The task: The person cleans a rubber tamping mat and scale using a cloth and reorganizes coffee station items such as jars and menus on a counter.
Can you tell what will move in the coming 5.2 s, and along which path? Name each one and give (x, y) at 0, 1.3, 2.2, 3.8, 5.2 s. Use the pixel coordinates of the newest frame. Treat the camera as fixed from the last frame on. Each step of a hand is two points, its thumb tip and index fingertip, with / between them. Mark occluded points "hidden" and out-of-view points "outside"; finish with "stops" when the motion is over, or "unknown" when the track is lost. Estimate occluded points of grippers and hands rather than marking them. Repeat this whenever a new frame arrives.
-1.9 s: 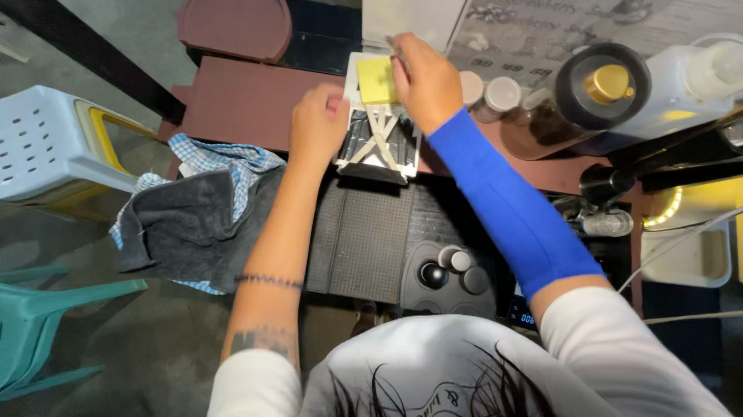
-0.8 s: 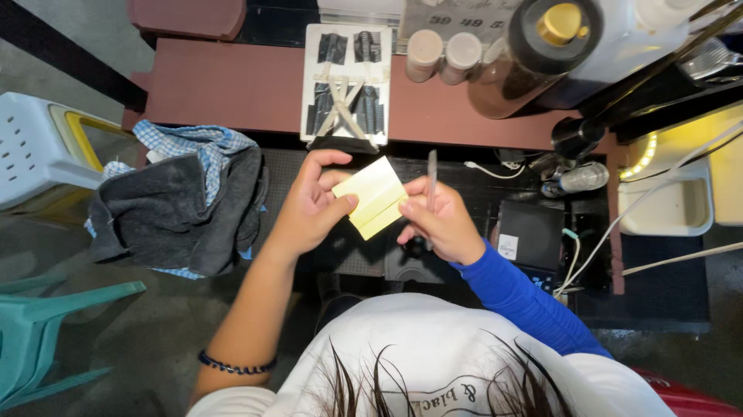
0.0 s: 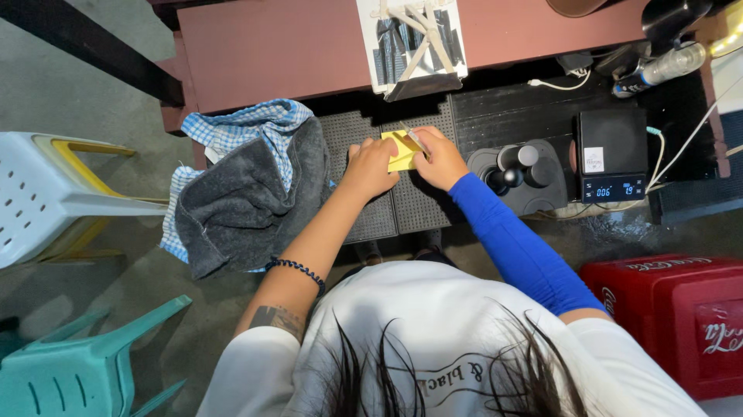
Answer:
yellow sticky note pad: (401, 151) (400, 148) (476, 96) hidden (477, 100)
clear pen: (416, 139) (385, 151) (459, 97) hidden (468, 98)
add-ons menu sign with stand: (412, 41) (412, 41) (412, 41) (376, 48) outside
left hand: (395, 176)/(393, 152) (391, 177)/(388, 169) (460, 128)/(463, 119) (237, 28)/outside (219, 225)/(201, 215)
right hand: (419, 153)/(409, 137) (413, 161)/(396, 144) (495, 94)/(484, 85) (429, 32)/outside outside

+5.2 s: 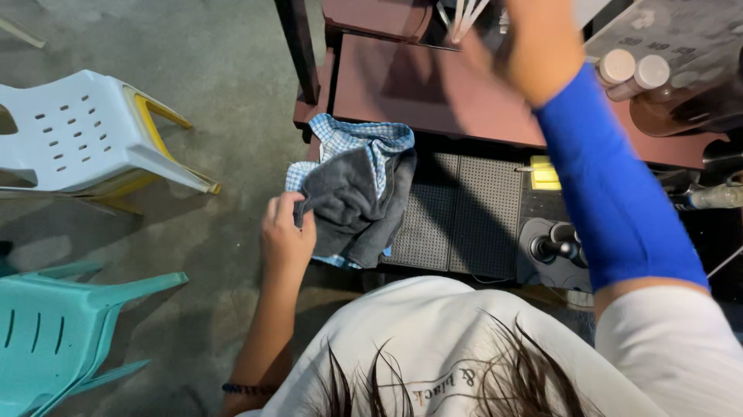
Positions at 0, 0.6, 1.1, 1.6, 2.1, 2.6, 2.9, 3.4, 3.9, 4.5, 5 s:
add-ons menu sign with stand: (467, 17) hidden hidden outside stops
gray towel: (354, 203) (458, 192) (506, 180) (506, 180) (506, 180) hidden hidden hidden hidden hidden hidden
blue checkered cloth: (354, 137) (477, 179) (467, 198) (467, 198) (467, 198) hidden hidden hidden hidden hidden hidden
gray towel: hidden (365, 186) (394, 187) (423, 184) (423, 184) (423, 184) (423, 184) (423, 184) hidden hidden hidden
blue cloth: hidden (319, 199) (372, 217) (43, 286) outside outside outside outside outside outside outside
left hand: (312, 211)/(302, 197) (346, 240)/(326, 211) (366, 216)/(333, 180) outside outside outside outside outside outside outside outside
right hand: (464, 46)/(484, 16) (517, 186)/(519, 153) (398, 250)/(409, 196) (398, 170)/(429, 142) (59, 150)/(62, 137) outside outside outside outside outside outside/(655, 9)

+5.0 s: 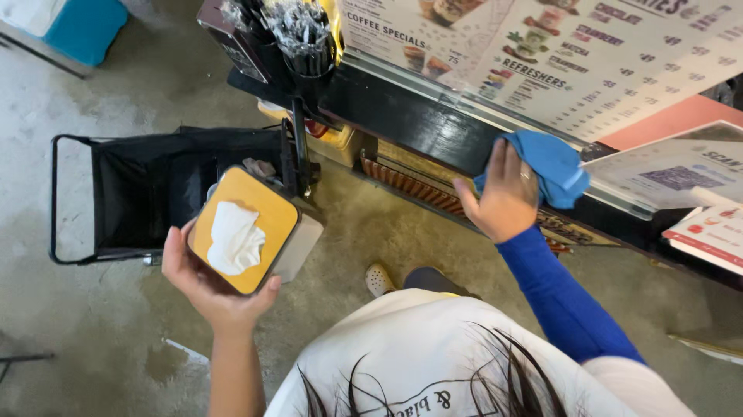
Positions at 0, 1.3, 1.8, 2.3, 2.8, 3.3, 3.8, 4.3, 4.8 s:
add-ons menu sign with stand: (711, 232) (711, 232) (711, 232) (711, 232) outside (645, 274) (544, 283) outside outside
blue cloth: (543, 166) (541, 171) (627, 214) (624, 307) outside outside (687, 205) (643, 375) (659, 367)
yellow-topped tissue box: (244, 231) (387, 127) (526, 152) (546, 156) stops
left hand: (282, 278)/(180, 237) (385, 185)/(341, 100) (492, 193)/(511, 103) (556, 243)/(554, 202) (689, 231)/(670, 216) (587, 282)/(587, 282) (507, 303)/(507, 301) (659, 246)/(655, 245) (666, 226)/(653, 225)
right hand: (459, 181)/(504, 142) (495, 182)/(529, 154) (565, 228)/(582, 206) (662, 315)/(648, 304) outside outside (663, 207)/(689, 182) (657, 355)/(659, 352) (677, 356)/(674, 354)

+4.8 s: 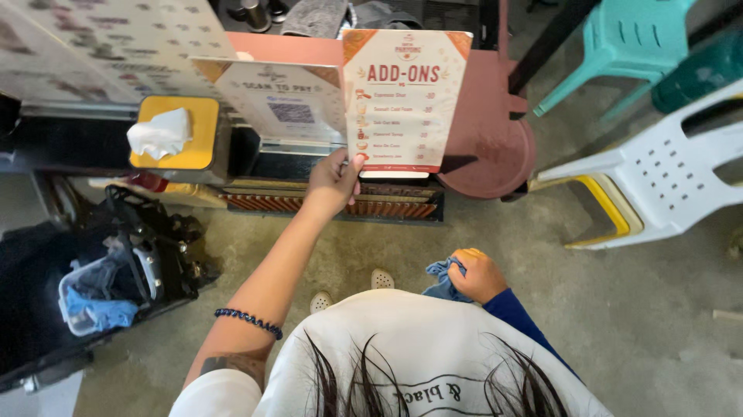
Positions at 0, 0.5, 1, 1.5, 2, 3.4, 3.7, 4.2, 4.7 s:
add-ons menu sign with stand: (402, 102) (419, 107) (419, 107) (419, 107) (419, 107) hidden hidden hidden hidden
blue cloth: (446, 279) (404, 260) (280, 298) (303, 305) (476, 322) (573, 37) outside (433, 48) (433, 48)
left hand: (360, 157)/(363, 160) (296, 245)/(295, 259) (171, 320)/(173, 333) outside (362, 301)/(352, 301) (612, 18)/(586, 3) outside outside outside
right hand: (454, 263)/(455, 263) (402, 246)/(402, 245) (251, 301)/(256, 296) (275, 307)/(286, 300) (476, 310)/(477, 301) outside/(621, 1) outside outside outside

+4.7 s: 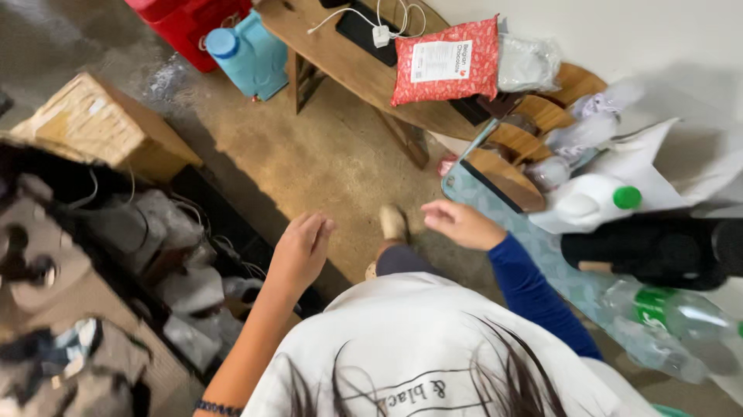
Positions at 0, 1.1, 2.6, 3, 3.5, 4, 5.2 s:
white charger with cable: (381, 35) outside hidden hidden hidden hidden hidden
red chocolate powder packet: (446, 63) (446, 63) (446, 63) (446, 63) (446, 63) (441, 67) (360, 2)
silver-white packet: (528, 64) (528, 64) (528, 64) (528, 64) (528, 64) (528, 64) (488, 59)
left hand: (330, 227)/(329, 227) (310, 24)/(307, 19) (143, 253)/(151, 250) (158, 261)/(165, 257) (240, 133)/(247, 139) (333, 75)/(330, 80) (332, 7)/outside
right hand: (430, 222)/(426, 212) (379, 2)/(388, 6) (270, 144)/(279, 142) (269, 140)/(275, 135) (296, 125)/(305, 121) (453, 88)/(469, 89) (520, 60)/(536, 70)

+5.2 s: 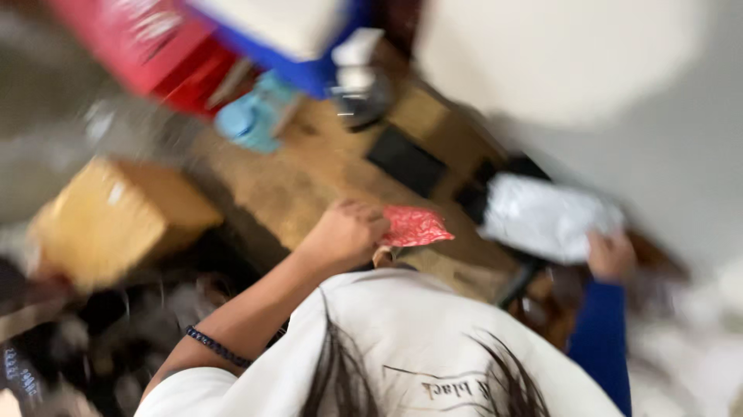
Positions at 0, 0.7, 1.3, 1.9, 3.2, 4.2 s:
red chocolate powder packet: (412, 226) outside outside hidden hidden hidden
silver-white packet: (548, 218) (289, 285) outside outside hidden hidden
left hand: (382, 244)/(377, 236) outside outside outside (403, 210)/(392, 195) (492, 203)/(494, 189)
right hand: (586, 221)/(603, 229) (330, 262)/(333, 253) outside outside (415, 195)/(416, 195) (498, 240)/(514, 230)

